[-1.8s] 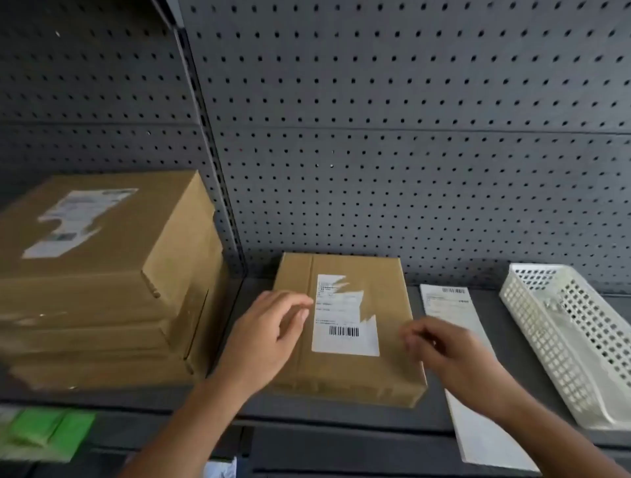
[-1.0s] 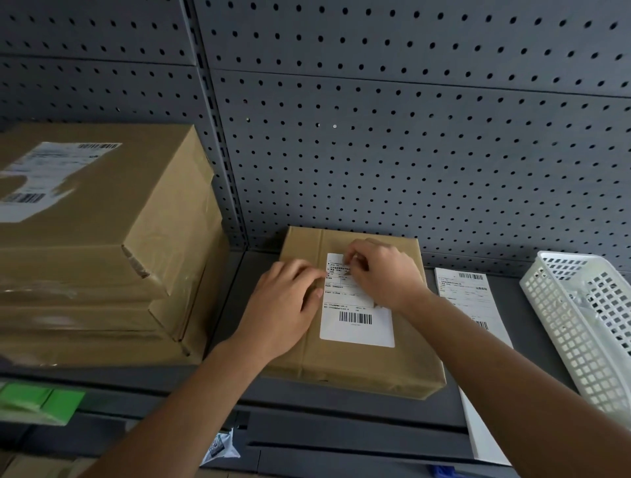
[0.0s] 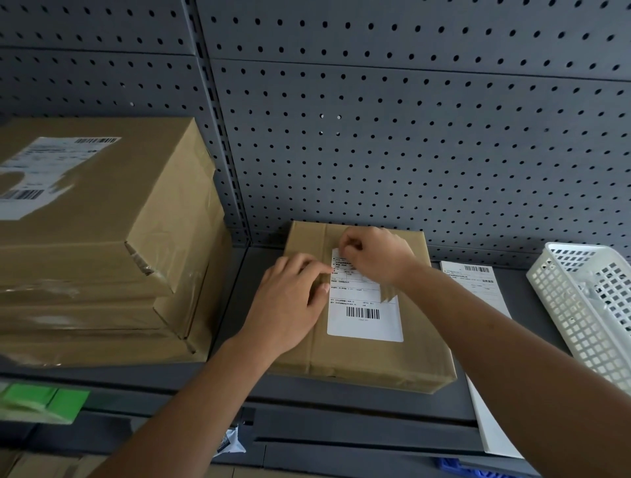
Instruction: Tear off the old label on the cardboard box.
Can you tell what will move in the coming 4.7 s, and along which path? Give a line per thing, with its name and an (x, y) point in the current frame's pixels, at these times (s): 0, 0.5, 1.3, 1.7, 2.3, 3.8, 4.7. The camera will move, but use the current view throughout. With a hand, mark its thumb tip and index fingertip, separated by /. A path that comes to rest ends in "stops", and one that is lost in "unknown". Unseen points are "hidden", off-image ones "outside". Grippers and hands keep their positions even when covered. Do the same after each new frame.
white shipping label piece: (364, 323) (364, 323) (364, 323) (364, 323) (364, 323) (364, 319) (351, 321)
right hand: (350, 245)/(339, 251) (342, 246)/(334, 246) (341, 249)/(336, 245) (350, 249)/(343, 243) (358, 249)/(357, 250) (343, 280)/(346, 270) (343, 315)/(331, 311)

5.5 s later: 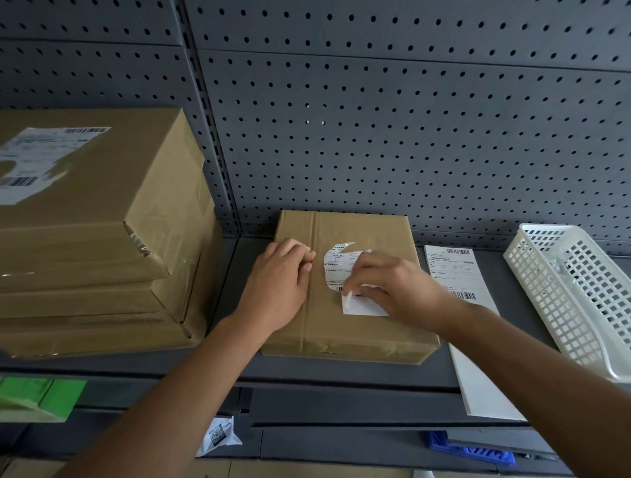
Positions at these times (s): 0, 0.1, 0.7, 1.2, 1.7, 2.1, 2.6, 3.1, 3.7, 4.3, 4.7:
white shipping label piece: (363, 305) (374, 299) (397, 281) (438, 262) (528, 279) outside (560, 276) (556, 272) hidden hidden hidden
left hand: (307, 263)/(311, 259) (307, 263)/(310, 259) (307, 268)/(320, 257) (307, 269)/(322, 256) (337, 272)/(336, 257) (402, 281)/(408, 274) (409, 280)/(409, 278) (409, 280)/(411, 277) (327, 255)/(330, 241) (320, 259)/(321, 251) (320, 259)/(321, 252)
right hand: (366, 288)/(352, 291) (386, 277)/(374, 282) (402, 244)/(401, 244) (425, 244)/(411, 231) (520, 278)/(506, 263) (625, 273)/outside (580, 285)/(561, 283) (589, 281)/(567, 266) (419, 243)/(403, 242) (337, 291)/(345, 285) (344, 284)/(346, 282)

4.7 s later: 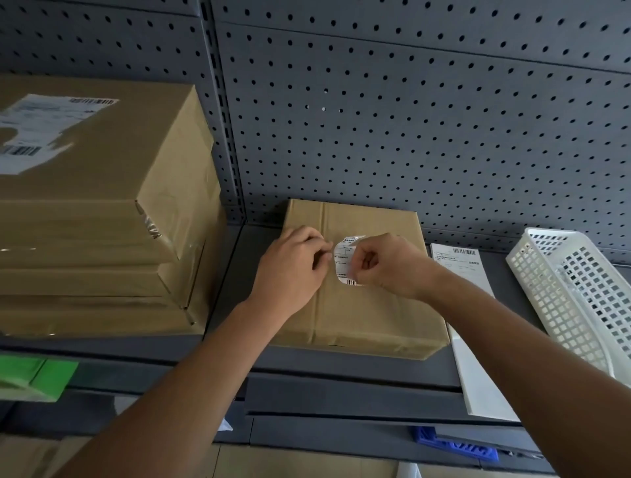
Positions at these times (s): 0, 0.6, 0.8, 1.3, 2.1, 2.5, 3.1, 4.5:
right hand: (353, 279)/(355, 276) (345, 284)/(353, 280) (349, 283)/(355, 281) (360, 272)/(357, 272) (354, 270)/(354, 268) (348, 272)/(344, 275) (354, 281)/(353, 270) (390, 228)/(370, 234)

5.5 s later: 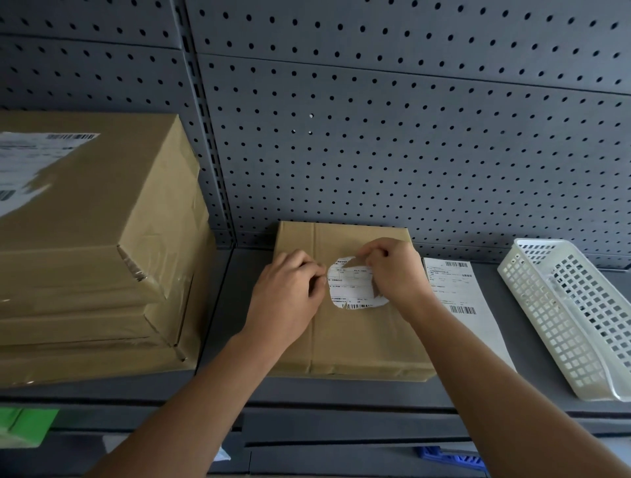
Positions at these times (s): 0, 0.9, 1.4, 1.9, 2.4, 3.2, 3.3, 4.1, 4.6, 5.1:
right hand: (382, 252)/(360, 256) (369, 258)/(348, 262) (371, 257)/(349, 260) (370, 258)/(348, 260) (371, 257)/(348, 262) (367, 259)/(345, 260) (368, 262)/(344, 265) (370, 258)/(348, 257) stops

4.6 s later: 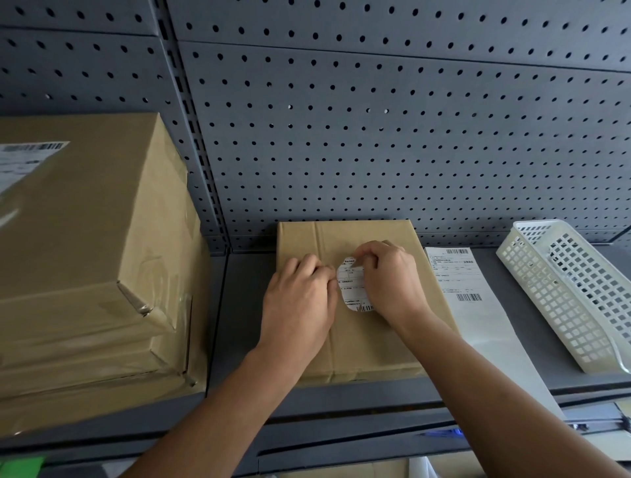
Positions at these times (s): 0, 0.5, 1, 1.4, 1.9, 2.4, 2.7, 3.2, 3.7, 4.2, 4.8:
right hand: (374, 256)/(353, 258) (378, 255)/(357, 257) (380, 250)/(361, 250) (365, 254)/(363, 261) (357, 259)/(367, 265) (376, 248)/(360, 253) (364, 251)/(354, 255) (371, 254)/(365, 252) (371, 245)/(359, 247) stops

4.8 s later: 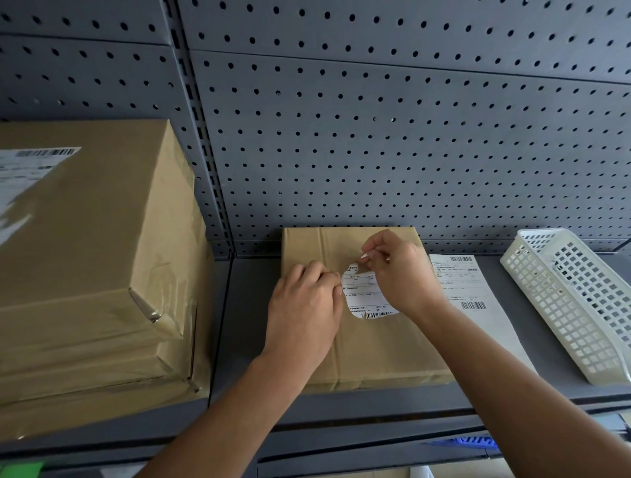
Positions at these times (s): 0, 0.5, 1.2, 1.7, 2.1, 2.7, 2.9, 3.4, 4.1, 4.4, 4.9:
right hand: (379, 253)/(365, 252) (378, 255)/(363, 255) (370, 261)/(359, 252) (365, 259)/(364, 249) (372, 256)/(366, 255) (372, 257)/(362, 254) (373, 255)/(363, 255) (374, 255)/(363, 254) (369, 256)/(357, 248) (358, 261)/(356, 249) (367, 261)/(367, 252)

